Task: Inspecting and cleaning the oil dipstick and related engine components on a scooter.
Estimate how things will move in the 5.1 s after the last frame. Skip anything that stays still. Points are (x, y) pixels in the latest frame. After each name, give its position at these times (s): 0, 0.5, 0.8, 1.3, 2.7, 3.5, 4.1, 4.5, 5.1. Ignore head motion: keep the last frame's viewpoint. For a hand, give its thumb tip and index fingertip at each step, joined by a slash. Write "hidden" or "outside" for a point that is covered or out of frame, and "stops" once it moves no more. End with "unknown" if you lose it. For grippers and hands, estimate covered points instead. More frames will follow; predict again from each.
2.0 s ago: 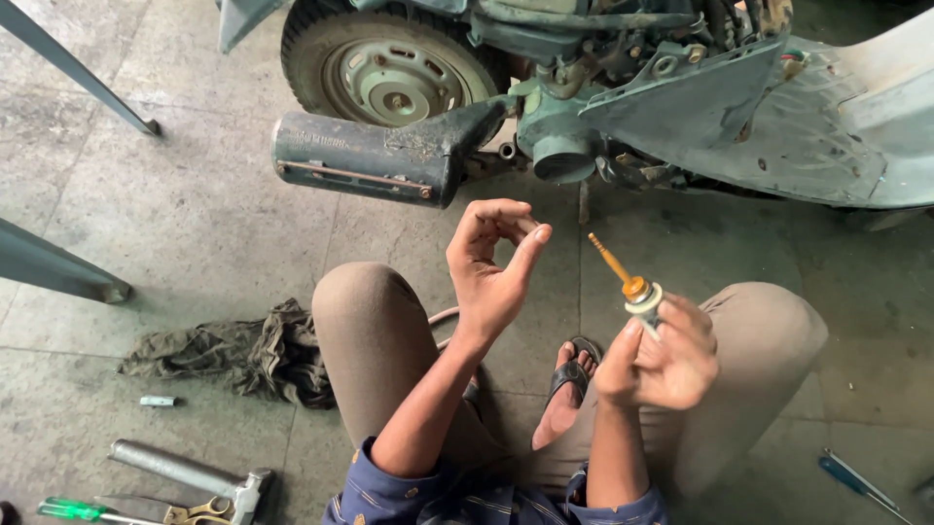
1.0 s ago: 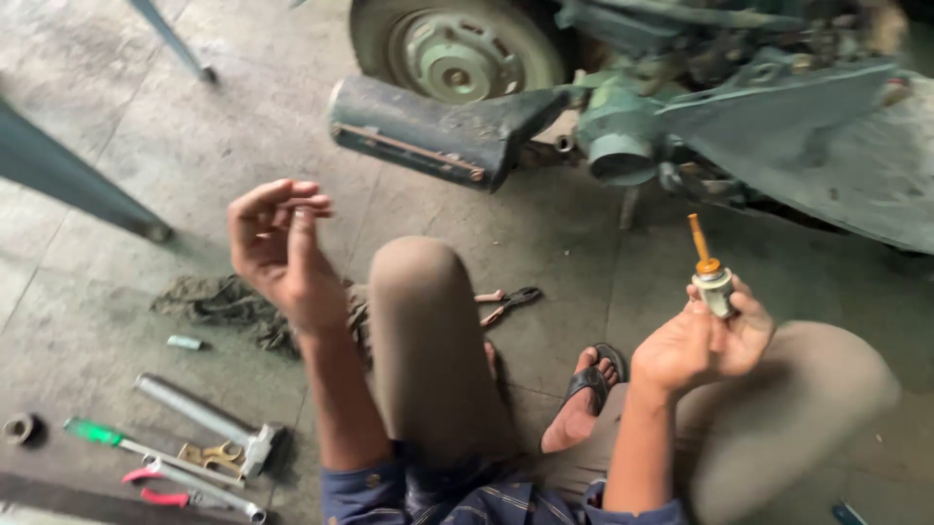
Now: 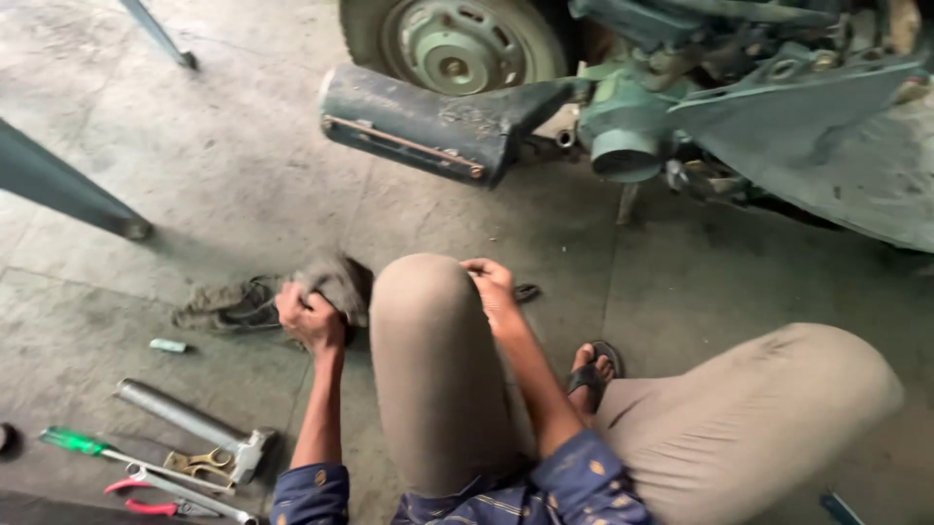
orange oil dipstick with white cap: (551, 258) (503, 256) (475, 254) (546, 210) (562, 215) (579, 162) (566, 152) (561, 154) (640, 202)
dirty grey-brown rag: (299, 295) (420, 246) (438, 245) (376, 208) (330, 247) (328, 235) (316, 239) stops
left hand: (314, 294)/(313, 279) (415, 269)/(413, 257) (421, 270)/(427, 258) (337, 220)/(344, 205) (305, 228)/(301, 222) (364, 240)/(352, 204) (523, 164)/(511, 137) (522, 151)/(516, 128) (551, 125)/(534, 117)
right hand: (466, 272)/(463, 265) (456, 260)/(456, 251) (462, 267)/(461, 256) (567, 233)/(574, 216) (573, 235)/(581, 222) (583, 175)/(612, 170) (567, 164)/(579, 158) (563, 165)/(572, 152) (657, 241)/(686, 218)

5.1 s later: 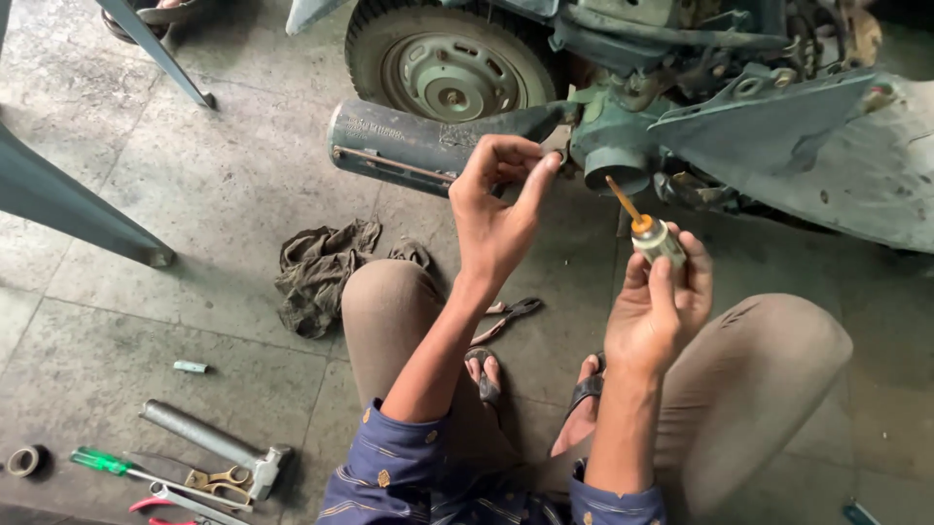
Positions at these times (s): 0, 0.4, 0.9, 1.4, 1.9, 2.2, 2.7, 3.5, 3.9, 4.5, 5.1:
orange oil dipstick with white cap: (642, 225) (656, 250) (627, 256) (623, 253) (624, 254) (620, 261) (633, 262) (696, 243) (659, 267) (635, 267) (656, 239)
left hand: (551, 156)/(535, 150) (578, 177)/(564, 178) (587, 182)/(572, 181) (591, 186)/(576, 185) (591, 187)/(577, 186) (591, 187)/(576, 187) (594, 191)/(580, 192) (606, 215)/(592, 211) (603, 211)/(586, 213) (596, 205)/(580, 208) (518, 192)/(535, 169)
right hand: (662, 261)/(689, 238) (665, 285)/(700, 281) (648, 289)/(637, 305) (641, 290)/(630, 304) (642, 291)/(628, 303) (639, 293)/(624, 312) (648, 294)/(633, 312) (681, 276)/(715, 287) (669, 288)/(692, 311) (656, 292)/(651, 320) (643, 274)/(679, 269)

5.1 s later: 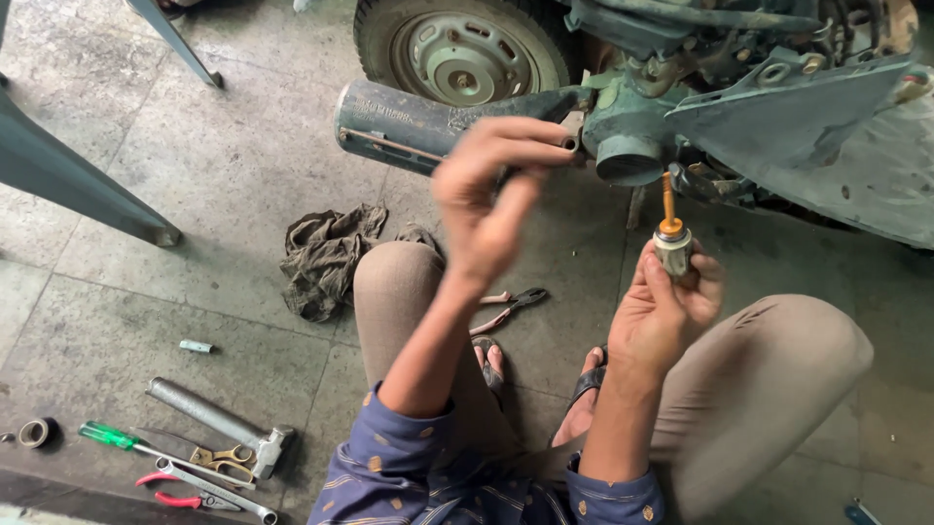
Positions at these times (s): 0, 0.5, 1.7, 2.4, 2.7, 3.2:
orange oil dipstick with white cap: (670, 226) (618, 221) (423, 267) (454, 254) (544, 212) (600, 156)
dirty grey-brown rag: (334, 255) (351, 251) (403, 235) (411, 222) (354, 225) (359, 246)
left hand: (528, 171)/(547, 145) (365, 282)/(365, 257) (393, 238)/(365, 226) (396, 243)/(369, 214) (311, 227)/(312, 211) (330, 225)/(317, 218)
right hand: (655, 262)/(693, 257) (613, 255)/(638, 244) (426, 278)/(429, 264) (458, 262)/(459, 244) (549, 230)/(559, 215) (601, 162)/(618, 160)

